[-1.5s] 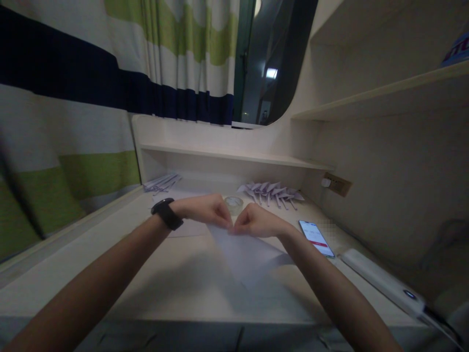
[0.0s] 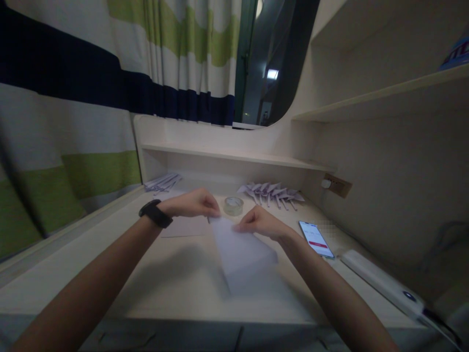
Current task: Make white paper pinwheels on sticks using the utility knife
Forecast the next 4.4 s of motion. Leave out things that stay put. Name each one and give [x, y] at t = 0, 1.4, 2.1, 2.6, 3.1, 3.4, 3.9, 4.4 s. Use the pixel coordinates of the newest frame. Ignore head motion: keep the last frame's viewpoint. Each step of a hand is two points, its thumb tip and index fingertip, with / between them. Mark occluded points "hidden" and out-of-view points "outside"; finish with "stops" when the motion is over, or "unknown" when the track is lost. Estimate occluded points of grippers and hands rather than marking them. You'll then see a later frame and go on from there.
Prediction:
folded white paper sheet: [242, 252] [221, 245] [217, 230] [227, 247] [218, 238] [218, 232] [240, 251] [247, 277]
left hand: [221, 215]/[217, 218] [225, 206]/[222, 213] [210, 198]/[210, 203] [228, 209]/[228, 215] [216, 204]/[214, 208] [214, 203]/[212, 206] [222, 206]/[224, 207] [232, 251]/[231, 256]
right hand: [234, 230]/[243, 236] [228, 230]/[236, 239] [247, 235]/[248, 238] [233, 226]/[235, 229] unknown

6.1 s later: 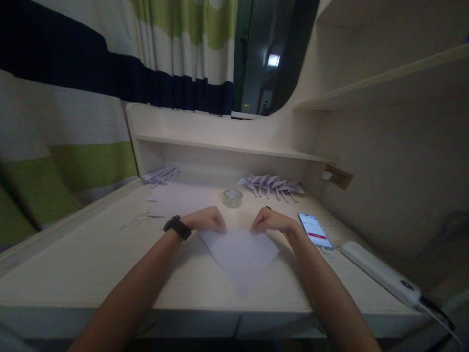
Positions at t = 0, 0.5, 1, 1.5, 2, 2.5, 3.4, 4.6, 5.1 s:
folded white paper sheet: [241, 255] [227, 189] [241, 212] [243, 216] [244, 222] [243, 218] [233, 207] stops
left hand: [226, 233]/[222, 236] [217, 200]/[217, 200] [228, 204]/[229, 207] [224, 212]/[223, 213] [222, 214]/[224, 214] [221, 212]/[224, 210] [218, 193]/[226, 201] [239, 213]/[238, 212] [237, 211]/[239, 211]
right hand: [254, 234]/[252, 234] [252, 204]/[251, 199] [244, 214]/[243, 206] [246, 216]/[244, 213] [248, 219]/[245, 211] [247, 219]/[243, 211] [247, 215]/[239, 202] [242, 208]/[241, 206] [243, 208]/[241, 208]

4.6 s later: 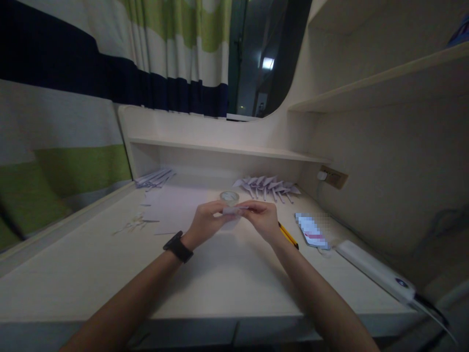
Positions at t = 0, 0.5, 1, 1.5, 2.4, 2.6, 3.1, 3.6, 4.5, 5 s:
folded white paper sheet: [232, 212] [230, 212] [230, 217] [226, 233] [226, 240] [223, 234] [222, 233] [218, 233] [216, 230] [213, 227]
left hand: [235, 216]/[234, 214] [233, 214]/[234, 214] [233, 215]/[233, 213] [235, 217]/[234, 216] [237, 225]/[237, 225] [233, 218]/[233, 218] [231, 216]/[229, 217] [230, 217]/[225, 220] [225, 214]/[220, 216] [223, 211]/[218, 214]
right hand: [238, 210]/[237, 208] [238, 211]/[237, 210] [239, 209]/[237, 207] [235, 210]/[236, 216] [240, 207]/[240, 212] [235, 210]/[235, 217] [231, 216]/[231, 222] [231, 223]/[232, 228] [228, 224]/[230, 229] [228, 225]/[231, 231]

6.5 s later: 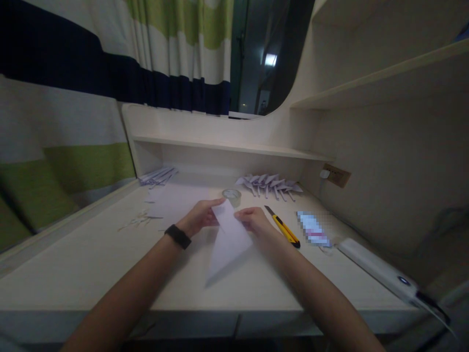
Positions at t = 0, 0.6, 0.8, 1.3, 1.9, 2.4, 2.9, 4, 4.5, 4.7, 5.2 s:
folded white paper sheet: [229, 238] [240, 259] [236, 252] [220, 236] [233, 239] [249, 233] [237, 246] [238, 240] [252, 228] [246, 228] [240, 249]
right hand: [234, 218]/[234, 218] [233, 234]/[233, 235] [234, 231]/[236, 233] [250, 225]/[247, 226] [235, 220]/[238, 223] [248, 216]/[249, 217] [236, 226]/[237, 226] [236, 216]/[238, 221] [250, 206]/[253, 212] [245, 208]/[248, 214] [237, 229]/[237, 230]

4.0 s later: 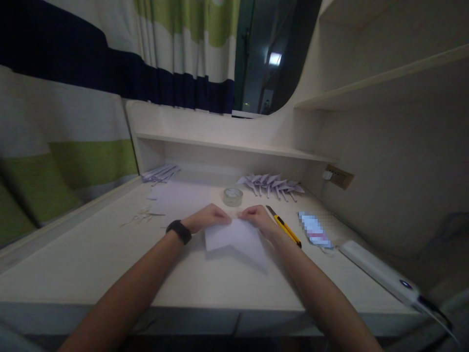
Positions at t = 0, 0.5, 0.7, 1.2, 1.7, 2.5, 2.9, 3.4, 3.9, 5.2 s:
folded white paper sheet: [239, 240] [253, 228] [247, 227] [241, 249] [233, 247] [238, 228] [236, 226] [236, 232] [238, 233] [239, 245]
yellow and black utility knife: [286, 228] [286, 228] [286, 228] [286, 228] [282, 224] [278, 221] [273, 224] [255, 239] [253, 246] [257, 254]
left hand: [232, 222]/[229, 229] [224, 220]/[224, 224] [222, 210]/[221, 215] [231, 232]/[227, 237] [225, 230]/[225, 232] [229, 230]/[235, 223] [225, 234]/[229, 224] [227, 239]/[230, 226] [232, 241]/[233, 225] [237, 247]/[231, 229]
right hand: [238, 215]/[240, 220] [252, 205]/[255, 211] [246, 207]/[249, 213] [238, 228]/[239, 230] [250, 230]/[248, 231] [275, 219]/[280, 220] [275, 227]/[277, 230] [255, 242]/[258, 246] [250, 249]/[252, 253] [264, 257]/[258, 256]

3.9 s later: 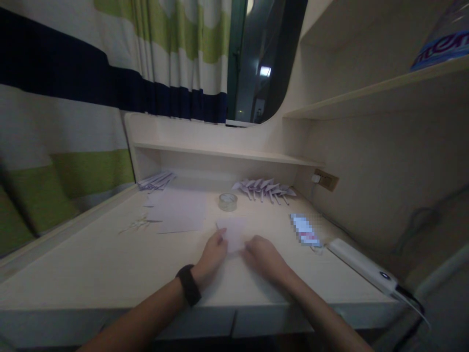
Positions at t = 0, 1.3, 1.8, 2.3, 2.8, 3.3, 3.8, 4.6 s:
folded white paper sheet: [233, 236] [234, 247] [234, 247] [234, 246] [234, 246] [233, 247] stops
yellow and black utility knife: [247, 246] [251, 254] [249, 253] [247, 252] [247, 253] [246, 254] [247, 256] [255, 252]
left hand: [228, 244]/[229, 229] [233, 249]/[226, 232] [233, 251]/[227, 232] [236, 254]/[227, 231] [227, 244]/[225, 230] [225, 246]/[225, 232] [224, 247]/[225, 233] [219, 265]/[217, 255]
right hand: [245, 250]/[247, 254] [258, 257]/[252, 256] [251, 257]/[246, 253] [248, 256]/[245, 254] [247, 256]/[244, 255] [247, 257]/[243, 255] [247, 260]/[243, 258] [255, 255]/[251, 251]

